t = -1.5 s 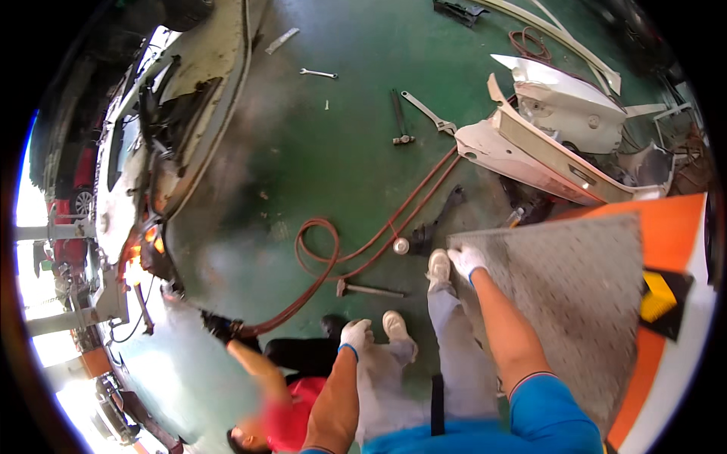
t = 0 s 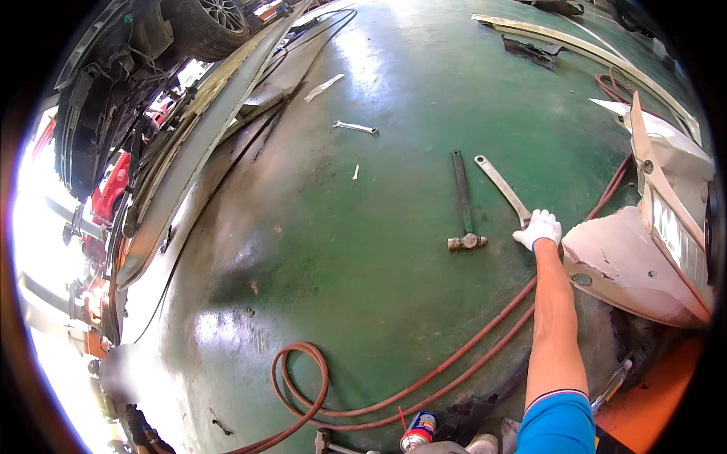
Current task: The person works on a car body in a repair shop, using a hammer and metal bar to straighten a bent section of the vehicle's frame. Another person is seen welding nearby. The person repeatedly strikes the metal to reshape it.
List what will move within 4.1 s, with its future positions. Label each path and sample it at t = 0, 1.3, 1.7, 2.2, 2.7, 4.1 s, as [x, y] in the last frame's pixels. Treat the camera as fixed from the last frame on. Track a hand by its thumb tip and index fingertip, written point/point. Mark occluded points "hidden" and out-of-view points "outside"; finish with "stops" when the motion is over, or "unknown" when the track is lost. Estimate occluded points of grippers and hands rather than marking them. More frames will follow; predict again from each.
large silver adjustable wrench: [508, 195] hidden hidden hidden hidden [75, 380]

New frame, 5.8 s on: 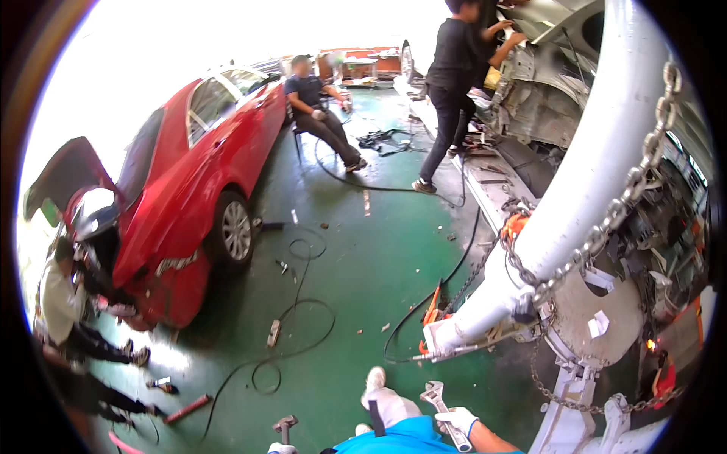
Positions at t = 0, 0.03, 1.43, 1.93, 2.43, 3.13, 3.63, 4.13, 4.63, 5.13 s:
large silver adjustable wrench: [446, 417] [441, 407] [414, 291] [441, 264] [461, 242] [498, 173] [514, 163] [512, 155] [514, 158] [510, 151]
small sledgehammer with metal handle: [285, 434] [282, 418] [358, 224] [458, 217] [502, 243] [511, 200] stops
left hand: [298, 449]/outside [292, 436]/[291, 442] [357, 219]/[354, 219] [455, 202]/[453, 201] [496, 230]/[495, 228] [510, 164]/[514, 175] [507, 160]/[510, 174] [518, 171]/[519, 174] [521, 171]/[520, 174] [516, 164]/[517, 165]
right hand: [436, 416]/[437, 417] [431, 408]/[432, 410] [419, 279]/[414, 283] [451, 258]/[447, 258] [458, 237]/[452, 239] [506, 167]/[504, 174] [518, 153]/[515, 157] [509, 142]/[506, 147] [509, 143]/[506, 147] [506, 136]/[502, 139]

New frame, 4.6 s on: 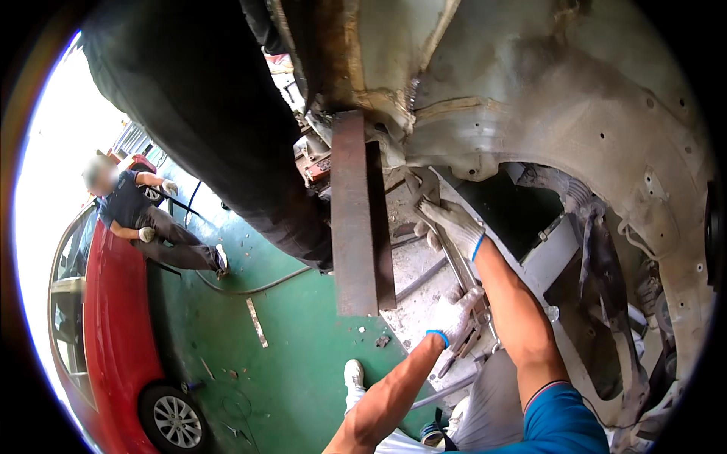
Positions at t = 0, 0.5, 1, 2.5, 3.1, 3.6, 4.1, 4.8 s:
large silver adjustable wrench: [451, 245] [434, 237] [435, 242] [435, 240] [435, 239] [438, 230] [427, 233] [412, 237]
left hand: [479, 288]/[479, 282] [462, 275]/[465, 271] [457, 286]/[459, 289] [459, 267]/[454, 253] [463, 266]/[458, 257] [461, 253]/[459, 247] [442, 243]/[446, 247] [427, 245]/[432, 249]
right hand: [424, 202]/[419, 214] [404, 185]/[397, 196] [415, 196]/[408, 207] [402, 197]/[403, 206] [406, 206]/[408, 211] [394, 196]/[396, 200] [437, 315]/[443, 319] [400, 317]/[404, 315]

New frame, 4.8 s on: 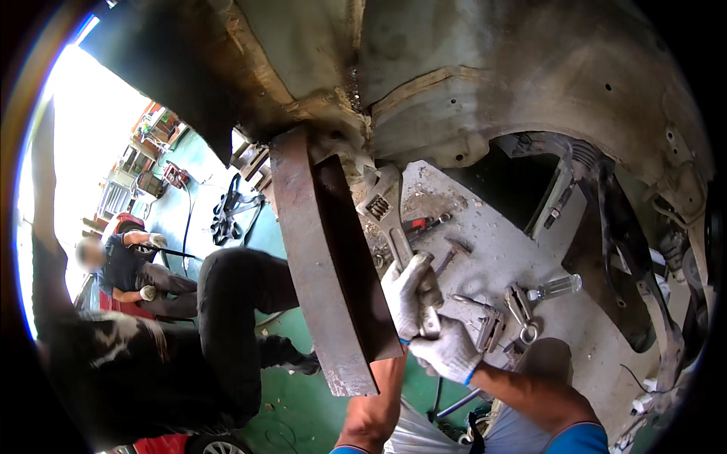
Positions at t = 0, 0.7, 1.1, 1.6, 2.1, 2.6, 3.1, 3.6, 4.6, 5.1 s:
large silver adjustable wrench: [403, 252] [398, 251] [377, 254] [394, 258] [420, 257] [437, 241] [447, 223] [449, 231] [441, 245] [419, 257]
left hand: [422, 258]/[429, 260] [417, 257]/[426, 254] [409, 294]/[416, 284] [408, 284]/[414, 277] [441, 262]/[446, 256] [456, 244]/[458, 238] [442, 199]/[451, 205] [445, 199]/[447, 217] [447, 226]/[454, 227] [433, 247]/[440, 244]
right hand: [410, 343]/[414, 339] [407, 344]/[411, 345] [378, 353]/[381, 340] [385, 348]/[386, 343] [448, 340]/[453, 333] [475, 320]/[478, 315] [497, 290]/[489, 277] [490, 296]/[482, 272] [470, 308]/[468, 297] [439, 330]/[437, 304]

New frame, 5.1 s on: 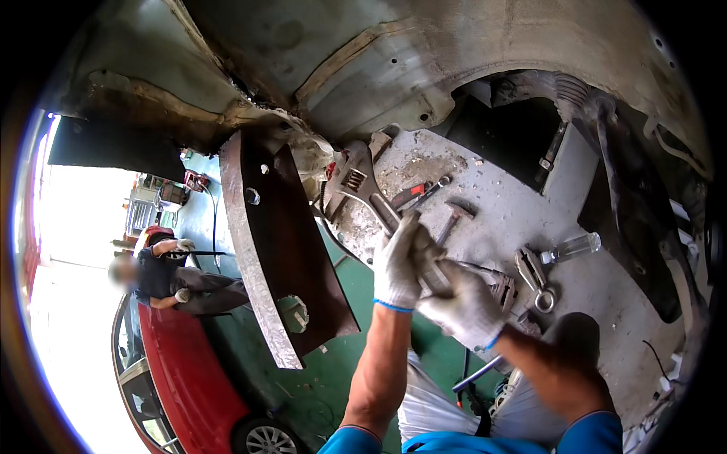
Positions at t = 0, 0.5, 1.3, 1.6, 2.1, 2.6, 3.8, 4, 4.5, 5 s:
large silver adjustable wrench: [396, 226] [409, 217] [397, 262] [393, 275] [409, 227] [403, 224] [402, 215] [405, 213] [412, 213] [396, 225]
left hand: [410, 215]/[419, 211] [423, 201]/[431, 204] [352, 286]/[358, 283] [383, 249]/[389, 242] [386, 192]/[392, 187] [384, 192]/[391, 183] [394, 187]/[411, 187] [401, 189]/[416, 190] [400, 180]/[411, 183] [391, 199]/[405, 201]
right hand: [423, 301]/[424, 273] [449, 289]/[440, 256] [329, 345]/[334, 354] [409, 349]/[413, 336] [447, 304]/[458, 256] [441, 304]/[448, 268] [439, 286]/[443, 254] [441, 288]/[445, 250] [453, 284]/[445, 265] [415, 301]/[424, 268]

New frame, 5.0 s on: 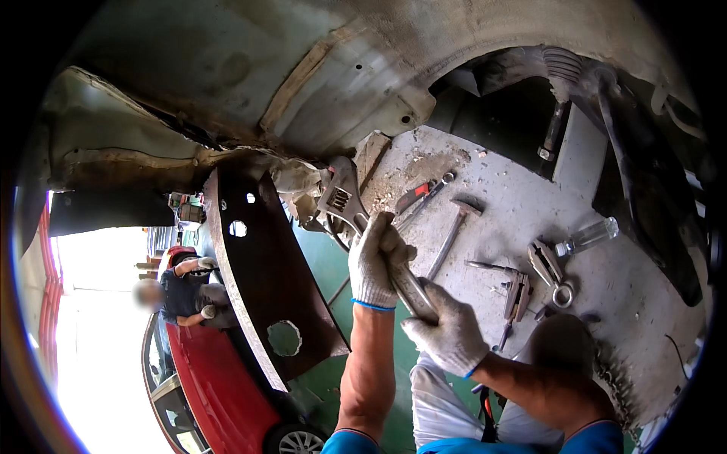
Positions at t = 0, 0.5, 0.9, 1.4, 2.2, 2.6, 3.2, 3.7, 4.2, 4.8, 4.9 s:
large silver adjustable wrench: [381, 244] [347, 256] [381, 260] [375, 251] [366, 247] [361, 260] [357, 270] [356, 256] stops
left hand: [373, 217]/[389, 217] [354, 242]/[367, 244] [384, 252]/[393, 249] [378, 231]/[392, 229] [368, 229]/[381, 224] [367, 239]/[374, 239] [348, 230]/[359, 240] [376, 298]/[400, 275] [389, 289]/[411, 271] [391, 282]/[416, 261] [390, 278]/[415, 263]
right hand: [406, 320]/[414, 284] [350, 334]/[365, 320] [403, 342]/[416, 327] [427, 326]/[431, 302] [408, 323]/[418, 301] [357, 201]/[369, 209] [322, 214]/[323, 208] [317, 207]/[322, 208] [318, 228]/[325, 236] [325, 222]/[341, 233] [320, 226]/[337, 236]

